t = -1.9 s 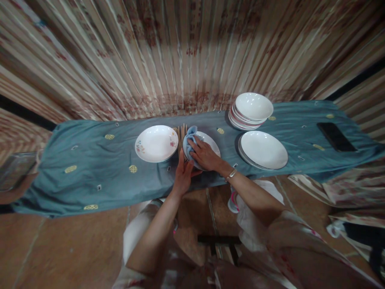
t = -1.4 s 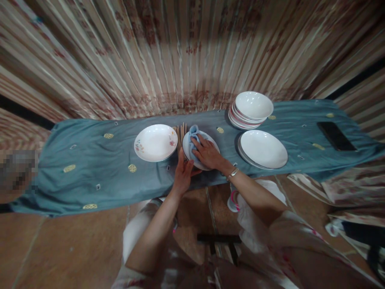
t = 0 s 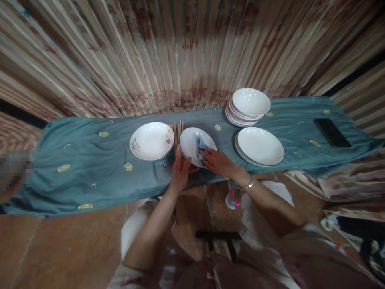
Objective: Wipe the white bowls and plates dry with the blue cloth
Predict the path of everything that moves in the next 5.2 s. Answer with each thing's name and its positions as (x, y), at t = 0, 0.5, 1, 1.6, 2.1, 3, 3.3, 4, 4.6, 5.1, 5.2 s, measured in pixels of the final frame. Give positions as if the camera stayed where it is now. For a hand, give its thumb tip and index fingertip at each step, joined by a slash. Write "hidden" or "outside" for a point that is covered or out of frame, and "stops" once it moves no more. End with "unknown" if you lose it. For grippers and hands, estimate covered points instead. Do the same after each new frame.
light blue cloth: (202, 150) (200, 153) (194, 152) (190, 146) (194, 143) (204, 152) (203, 159) (194, 149) (191, 140) (195, 140) (195, 140)
right hand: (202, 161)/(198, 152) (204, 163)/(198, 160) (201, 162)/(191, 158) (199, 158)/(189, 148) (197, 155)/(192, 143) (203, 155)/(203, 155) (200, 157)/(200, 157) (197, 159)/(188, 153) (196, 154)/(187, 144) (196, 152)/(192, 140) (195, 152)/(193, 140)

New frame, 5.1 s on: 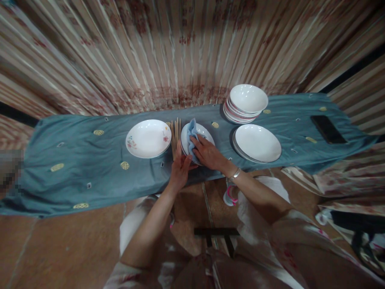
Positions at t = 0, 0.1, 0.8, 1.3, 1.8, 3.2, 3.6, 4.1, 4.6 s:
light blue cloth: (192, 137) (193, 137) (199, 146) (200, 155) (198, 155) (192, 131) (196, 128) (203, 133) (208, 145)
right hand: (193, 150)/(189, 137) (193, 150)/(190, 137) (198, 149)/(199, 148) (200, 150)/(199, 152) (195, 153)/(194, 151) (190, 141)/(186, 126) (197, 137)/(192, 125) (204, 139)/(200, 132) (208, 149)/(205, 148)

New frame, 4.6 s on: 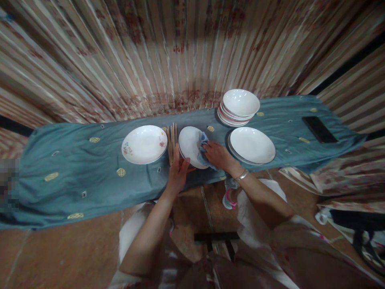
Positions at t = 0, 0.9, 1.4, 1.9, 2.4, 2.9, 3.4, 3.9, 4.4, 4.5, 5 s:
light blue cloth: (205, 149) (207, 171) (199, 169) (191, 161) (184, 145) (183, 144) (181, 146) (185, 145) (193, 143) (194, 144) (202, 149)
left hand: (191, 157)/(178, 143) (190, 157)/(180, 143) (190, 157)/(182, 144) (194, 161)/(182, 144) (200, 167)/(180, 146) (204, 169)/(180, 146) stops
right hand: (205, 153)/(202, 152) (201, 169)/(196, 160) (192, 165)/(188, 159) (186, 153)/(183, 150) (185, 149)/(178, 140) (184, 148)/(174, 141) (182, 148)/(171, 141) (183, 139)/(175, 132) (196, 136)/(193, 129) (197, 137)/(195, 129) (205, 143)/(206, 141)

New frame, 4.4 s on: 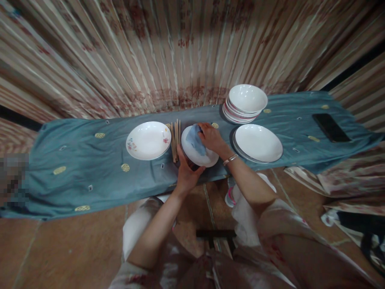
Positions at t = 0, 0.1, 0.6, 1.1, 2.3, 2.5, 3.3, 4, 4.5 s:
light blue cloth: (196, 140) (197, 141) (206, 146) (211, 155) (207, 172) (205, 172) (196, 170) (207, 166) (213, 148)
left hand: (207, 166)/(178, 145) (208, 166)/(178, 145) (208, 166)/(177, 144) (208, 165)/(178, 144) (206, 166)/(180, 142) (205, 164)/(181, 141) (199, 164)/(180, 143) (195, 158)/(194, 148) (202, 155)/(201, 155)
right hand: (199, 133)/(196, 125) (201, 134)/(199, 126) (209, 140)/(210, 138) (216, 148)/(216, 148) (207, 163)/(213, 165) (203, 163)/(208, 166) (198, 165)/(195, 163) (207, 160)/(205, 162) (218, 141)/(211, 137)

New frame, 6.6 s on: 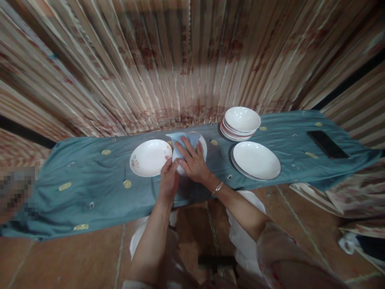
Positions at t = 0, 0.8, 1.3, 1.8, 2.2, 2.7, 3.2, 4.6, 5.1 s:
white ceramic bowl: (189, 154) (190, 153) (188, 153) (190, 153) (193, 159) (192, 164) (191, 167) (192, 163) (194, 159)
light blue cloth: (184, 143) (197, 140) (198, 144) (201, 146) (199, 141) (194, 145) (198, 152) (190, 165) (186, 155)
left hand: (181, 160)/(179, 157) (183, 157)/(183, 157) (181, 157)/(181, 154) (183, 159)/(183, 155) (190, 170)/(185, 158) (183, 160)/(183, 155) (176, 160)/(178, 155) (175, 159)/(183, 153) (175, 155)/(186, 152)
right hand: (179, 160)/(174, 145) (194, 146)/(193, 131) (198, 148)/(201, 134) (202, 143)/(201, 133) (199, 145)/(197, 136) (195, 150)/(192, 141) (201, 155)/(195, 148) (188, 187)/(181, 172) (186, 174)/(178, 162)

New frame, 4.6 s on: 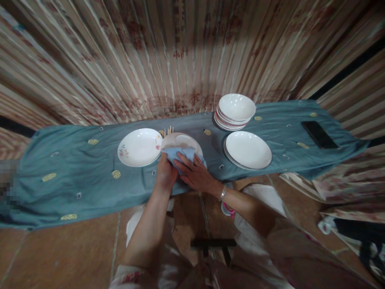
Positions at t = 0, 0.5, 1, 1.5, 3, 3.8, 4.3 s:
light blue cloth: (180, 155) (176, 144) (180, 137) (189, 136) (195, 152) (189, 140) (192, 138)
left hand: (165, 149)/(173, 142) (164, 145)/(177, 142) (173, 145)/(176, 137) (175, 145)/(178, 139) (171, 146)/(174, 139) (176, 145)/(180, 140) (176, 145)/(179, 139)
right hand: (179, 177)/(172, 162) (176, 164)/(168, 152) (178, 154)/(175, 136) (183, 151)/(185, 133) (186, 173)/(189, 152) (182, 157)/(183, 137) (185, 153)/(187, 135)

